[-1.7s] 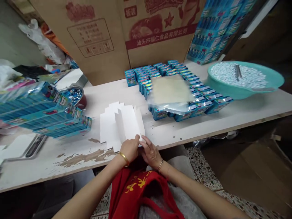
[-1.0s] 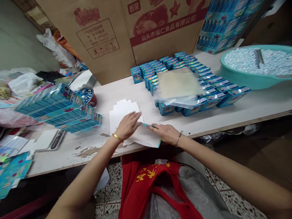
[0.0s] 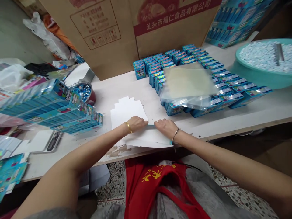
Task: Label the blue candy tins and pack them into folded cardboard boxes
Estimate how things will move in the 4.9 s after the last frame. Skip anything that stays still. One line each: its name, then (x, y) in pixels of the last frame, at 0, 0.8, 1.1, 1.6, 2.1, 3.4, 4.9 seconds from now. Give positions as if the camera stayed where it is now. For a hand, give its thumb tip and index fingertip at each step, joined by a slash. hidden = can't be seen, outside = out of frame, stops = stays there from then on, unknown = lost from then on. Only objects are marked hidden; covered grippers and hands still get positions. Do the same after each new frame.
blue and white cardboard tray box: (150, 134) (149, 130) (150, 131) (151, 131) (152, 131) (153, 128) (149, 119)
left hand: (141, 124)/(143, 126) (143, 135)/(143, 133) (144, 144)/(145, 138) (144, 141)/(145, 138) (144, 139)/(145, 137) (155, 150)/(151, 151) (160, 142)/(158, 145)
right hand: (160, 124)/(157, 125) (156, 135)/(153, 127) (161, 139)/(156, 135) (158, 141)/(161, 140) (156, 141)/(162, 141) (163, 149)/(160, 148) (156, 143)/(158, 140)

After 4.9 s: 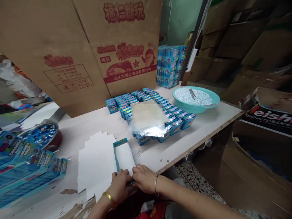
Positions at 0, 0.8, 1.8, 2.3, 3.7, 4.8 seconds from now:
blue and white cardboard tray box: (125, 157) (127, 158) (131, 164) (131, 167) (130, 158) (130, 158)
bunch of blue candy tins: (142, 138) (142, 138) (144, 132) (144, 133) (125, 141) (125, 141)
bunch of blue candy tins: (163, 134) (163, 134) (163, 134) (163, 134) (162, 128) (159, 139)
stack of clear plastic sleeves: (148, 116) (151, 112) (176, 110) (175, 114) stops
left hand: (136, 184)/(135, 188) (136, 184)/(135, 185) (147, 139)/(142, 122) (145, 140)/(140, 117) (168, 133)/(154, 116) (162, 151)/(158, 126)
right hand: (132, 186)/(135, 181) (155, 132)/(151, 120) (179, 122)/(174, 121) (144, 173)/(146, 154) (172, 135)/(170, 126) (170, 142)/(163, 131)

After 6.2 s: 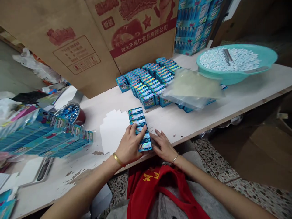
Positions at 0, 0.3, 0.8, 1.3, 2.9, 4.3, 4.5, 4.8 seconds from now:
blue and white cardboard tray box: (141, 135) (141, 136) (139, 133) (139, 133) hidden (148, 139) (139, 144) (110, 166)
bunch of blue candy tins: (136, 117) (136, 117) (136, 117) (136, 117) (136, 117) (142, 118) (122, 123) (88, 153)
bunch of blue candy tins: (143, 139) (144, 139) (141, 137) (139, 139) hidden (148, 139) (129, 156) (98, 192)
stack of clear plastic sleeves: (194, 88) (194, 88) (186, 87) (185, 85) (192, 90) stops
single clear plastic sleeve: hidden hidden hidden (186, 84) (188, 78) (162, 121) (143, 120) (130, 130)
left hand: (146, 151)/(146, 127) (149, 156)/(146, 128) (153, 138)/(150, 118) (168, 127)/(168, 110) (193, 68)/(182, 80) unknown
right hand: (154, 145)/(148, 134) (153, 144)/(148, 132) (177, 90)/(176, 87) (179, 84)/(177, 87) (189, 74)/(186, 67) (154, 135)/(147, 131) (142, 130)/(135, 123) (121, 139)/(115, 136)

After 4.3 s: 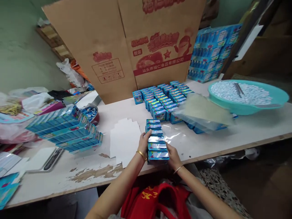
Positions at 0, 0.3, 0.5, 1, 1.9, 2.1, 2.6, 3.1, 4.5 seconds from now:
blue and white cardboard tray box: (157, 149) (150, 149) (119, 165) (129, 189) (130, 171) (130, 168) (128, 168) hidden hidden
bunch of blue candy tins: (154, 128) (135, 128) (101, 149) (120, 162) (123, 149) (124, 146) (120, 148) stops
bunch of blue candy tins: (157, 149) (139, 158) (104, 187) (113, 205) (117, 180) (118, 175) (115, 178) stops
single clear plastic sleeve: (172, 134) (156, 130) (140, 137) (132, 139) (128, 132) (126, 131) (127, 128) (124, 128) (122, 142)
right hand: (163, 146)/(157, 141) (154, 138)/(148, 130) (132, 143)/(126, 140) (135, 150)/(134, 153) (137, 140)/(131, 138) (138, 143)/(131, 139) (134, 136)/(133, 138) (131, 137)/(131, 141) (132, 155)/(134, 161)

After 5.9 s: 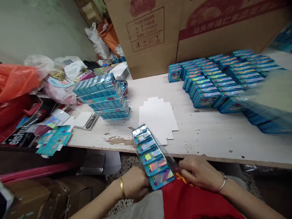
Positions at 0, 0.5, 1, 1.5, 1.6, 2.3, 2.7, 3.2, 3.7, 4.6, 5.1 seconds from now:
blue and white cardboard tray box: (159, 155) hidden hidden hidden hidden (159, 124) (160, 126) (159, 125) (160, 112) (87, 89) (88, 89)
bunch of blue candy tins: (144, 139) (149, 142) (147, 144) (143, 128) (142, 126) (148, 114) (148, 116) (147, 115) (138, 100) (64, 79) (66, 79)
bunch of blue candy tins: (156, 167) (176, 156) (174, 160) (166, 130) (165, 124) (170, 112) (169, 114) (170, 113) (173, 97) (89, 71) (92, 72)
single clear plastic sleeve: (151, 153) (160, 148) (163, 150) (161, 126) (159, 123) (159, 114) (159, 116) (158, 115) (158, 99) (81, 78) (83, 78)
left hand: (154, 187)/(153, 188) (138, 135)/(133, 133) (133, 134)/(133, 138) (134, 115)/(136, 121) (133, 115)/(134, 121) (139, 113)/(135, 118) (139, 114)/(135, 119) (139, 112)/(135, 117) (121, 96)/(118, 103) (46, 71)/(43, 70) (49, 73)/(46, 72)
right hand: (182, 165)/(187, 173) (185, 155)/(192, 163) (185, 176)/(192, 181) unknown

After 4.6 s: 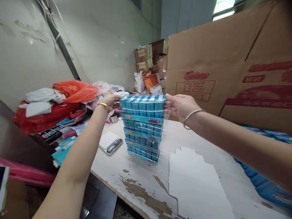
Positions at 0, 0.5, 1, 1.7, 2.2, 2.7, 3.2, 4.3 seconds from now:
blue and white cardboard tray box: (142, 119) (142, 118) (145, 111) stops
blue and white cardboard tray box: (196, 186) (196, 186) (196, 186) (207, 182) (235, 214) (243, 217) (244, 204) (249, 197)
bunch of blue candy tins: (131, 106) (132, 106) (136, 100) (136, 100) (136, 100) (136, 100) hidden hidden
bunch of blue candy tins: (153, 106) (154, 107) (157, 99) stops
single clear plastic sleeve: (142, 108) (142, 109) (146, 100) stops
left hand: (124, 98)/(122, 96) (125, 99)/(122, 97) (177, 162)/(175, 150) (210, 211)/(204, 211) outside outside outside outside/(261, 218)
right hand: (163, 95)/(169, 98) (164, 95)/(170, 100) (212, 170)/(207, 163) outside/(221, 195) outside outside outside outside

